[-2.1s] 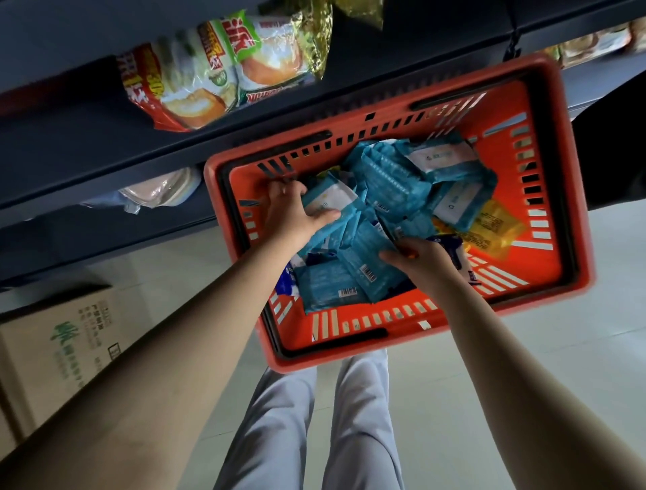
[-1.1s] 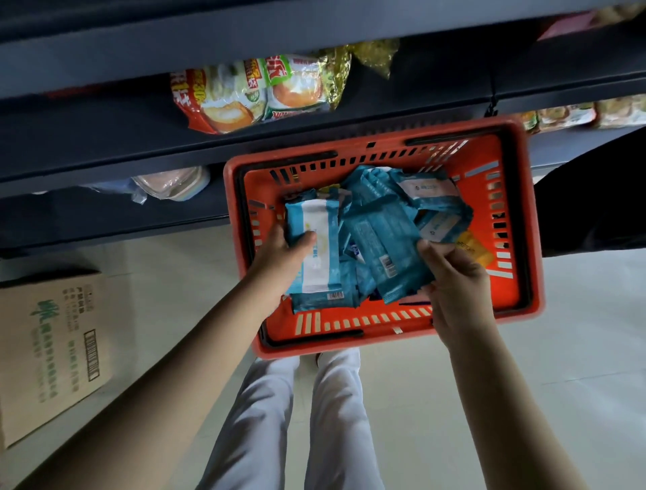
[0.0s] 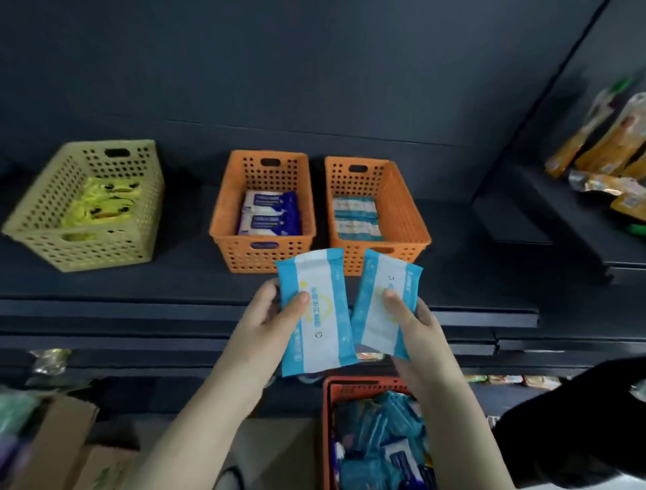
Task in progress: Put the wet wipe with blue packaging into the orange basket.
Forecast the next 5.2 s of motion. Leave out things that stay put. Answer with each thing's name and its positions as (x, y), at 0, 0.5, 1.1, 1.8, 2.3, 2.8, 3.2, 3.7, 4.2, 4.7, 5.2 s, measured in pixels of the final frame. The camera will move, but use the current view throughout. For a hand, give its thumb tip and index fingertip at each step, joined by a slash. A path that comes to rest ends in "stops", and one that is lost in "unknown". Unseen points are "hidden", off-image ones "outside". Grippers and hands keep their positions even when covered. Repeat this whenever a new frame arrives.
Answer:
light blue wet wipe pack: (316, 311) (224, 233) (288, 183) (317, 172) (320, 173) (337, 171) (361, 174) (355, 201) (352, 206) (351, 203) (351, 200)
light blue wet wipe pack: (386, 304) (319, 218) (367, 225) (366, 240) (365, 248) (363, 238) stops
left hand: (305, 291)/(306, 280) (214, 211)/(214, 208) (272, 166)/(270, 164) (300, 166)/(300, 162) (305, 167)/(306, 151) (320, 163)/(319, 159) (330, 169)/(330, 161) (335, 179)/(328, 164) stops
right hand: (386, 292)/(375, 284) (343, 225)/(347, 217) (374, 224)/(375, 218) (371, 244)/(369, 238) (367, 244)/(374, 243) (354, 165)/(353, 169) (366, 172)/(373, 171) (352, 207)/(349, 193) (350, 215)/(346, 193) (352, 207)/(347, 191) (349, 205)/(348, 190)

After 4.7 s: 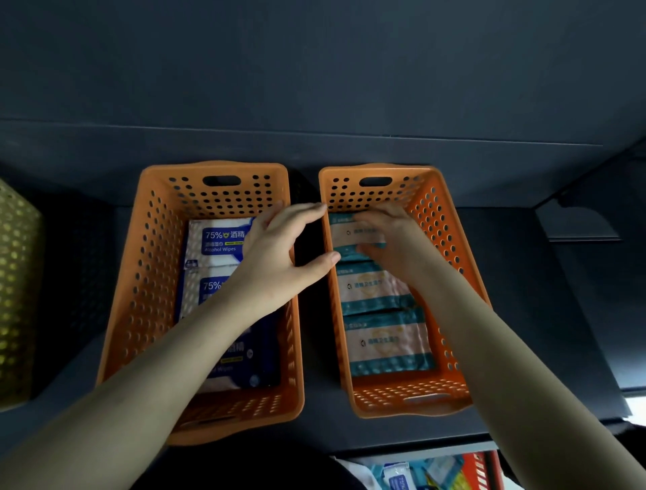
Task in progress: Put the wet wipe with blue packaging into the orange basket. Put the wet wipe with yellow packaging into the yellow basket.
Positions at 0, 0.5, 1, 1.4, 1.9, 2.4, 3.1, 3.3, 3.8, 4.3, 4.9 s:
light blue wet wipe pack: (361, 236) (362, 234) (376, 237) stops
light blue wet wipe pack: hidden hidden hidden hidden (439, 448) (439, 448) (437, 442) (436, 448) (436, 456) outside outside
left hand: (337, 252)/(326, 200) (336, 245)/(325, 197) (216, 456)/(237, 397) outside outside outside outside/(366, 477) outside/(365, 476) outside/(365, 486) outside outside
right hand: (363, 247)/(355, 214) (360, 247)/(356, 214) (393, 417)/(402, 354) outside outside outside (431, 450)/(429, 438) (430, 449)/(427, 451) (426, 466)/(428, 468) outside outside

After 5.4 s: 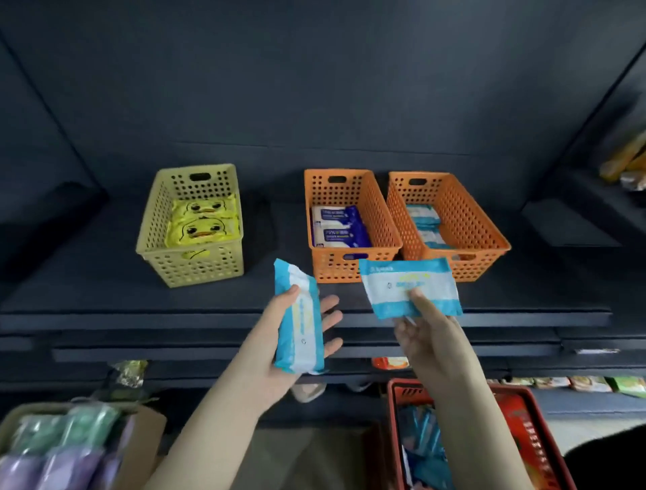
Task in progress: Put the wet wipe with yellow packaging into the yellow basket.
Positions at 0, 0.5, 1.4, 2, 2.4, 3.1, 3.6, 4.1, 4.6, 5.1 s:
light blue wet wipe pack: (410, 288) (453, 215) (426, 227) stops
light blue wet wipe pack: (299, 317) (335, 227) (373, 188) (376, 183) (384, 185) (389, 179) (389, 180) (392, 180) (431, 176) (446, 220)
left hand: (300, 287)/(321, 285) (327, 207)/(335, 206) (363, 173)/(364, 172) (362, 178)/(361, 176) (369, 183)/(370, 180) (373, 180)/(374, 178) (373, 180)/(372, 178) (375, 181)/(374, 178) (417, 189)/(410, 170) (409, 203)/(401, 182)
right hand: (409, 288)/(406, 277) (468, 211)/(468, 213) (429, 230)/(439, 220) (424, 233)/(434, 226) (427, 233)/(427, 226) (417, 238)/(420, 224) (417, 235)/(420, 217) (420, 222)/(420, 211) (448, 182)/(441, 188) (445, 219)/(431, 218)

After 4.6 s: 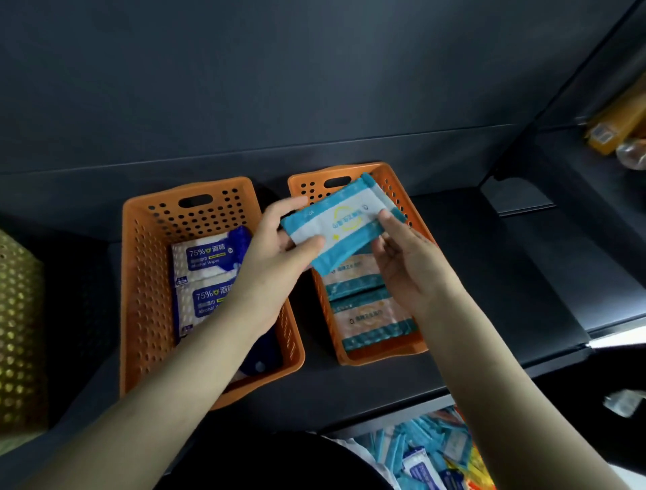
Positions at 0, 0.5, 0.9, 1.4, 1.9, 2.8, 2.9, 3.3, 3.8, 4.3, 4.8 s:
light blue wet wipe pack: (343, 223) (382, 286) (376, 324) (374, 320) stops
light blue wet wipe pack: hidden hidden hidden hidden hidden hidden hidden hidden (386, 459) (370, 436) (377, 451)
left hand: (325, 238)/(311, 200) (318, 256)/(303, 211) (317, 253)/(301, 211) (316, 254)/(300, 213) (316, 255)/(299, 214) outside outside outside outside/(387, 486) (381, 438)/(359, 429) (372, 447)/(367, 446)
right hand: (377, 215)/(369, 215) (380, 263)/(360, 255) (356, 313)/(340, 299) (359, 316)/(345, 291) (359, 309)/(350, 290) outside outside outside outside (432, 476)/(432, 470) (440, 470)/(436, 470)

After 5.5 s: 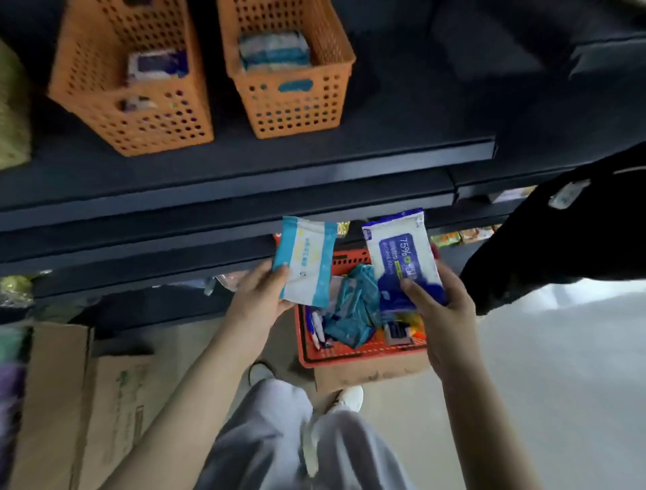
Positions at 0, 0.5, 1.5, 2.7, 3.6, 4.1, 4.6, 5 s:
dark blue alcohol wipe pack: (404, 261) (185, 145) (132, 15) (151, 57) stops
light blue wet wipe pack: (305, 261) (36, 177) outside outside (272, 55) (280, 80) stops
left hand: (286, 267)/(296, 260) (5, 167)/(25, 164) outside outside (227, 25)/(233, 0) stops
right hand: (403, 280)/(413, 260) (207, 141)/(204, 135) (143, 2)/outside outside (289, 68)/(287, 32) (295, 83)/(283, 74) (279, 60)/(281, 50) (278, 66)/(281, 49)

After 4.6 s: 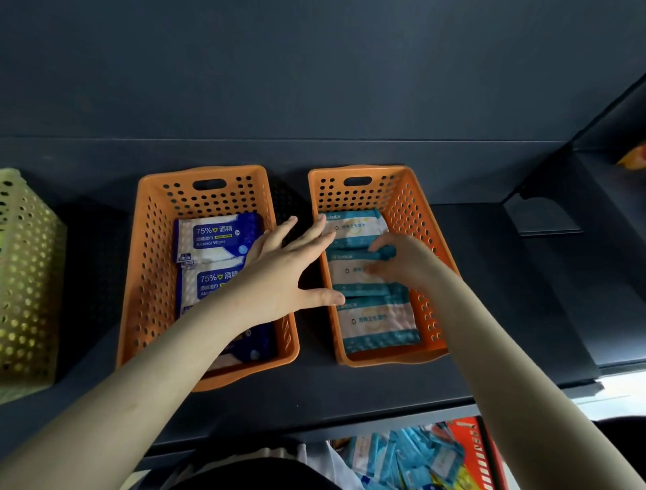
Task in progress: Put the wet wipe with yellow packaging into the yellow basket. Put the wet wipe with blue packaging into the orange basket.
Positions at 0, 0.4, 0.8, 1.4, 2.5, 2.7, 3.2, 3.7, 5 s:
light blue wet wipe pack: hidden hidden (363, 446) (363, 446) (363, 439) (360, 440) (368, 462) outside (190, 326)
light blue wet wipe pack: hidden hidden hidden hidden (409, 449) (404, 448) (400, 456) outside (417, 272)
left hand: (344, 297)/(336, 225) (344, 297)/(336, 226) (343, 295)/(335, 228) outside (366, 443)/(354, 435) (366, 447)/(354, 438) (366, 461)/(362, 458) outside (174, 339)/(164, 301)
right hand: (368, 266)/(368, 249) (364, 269)/(365, 242) (361, 277)/(356, 251) outside (415, 447)/(412, 444) (413, 448)/(407, 467) (403, 466)/(403, 468) outside (431, 276)/(443, 263)

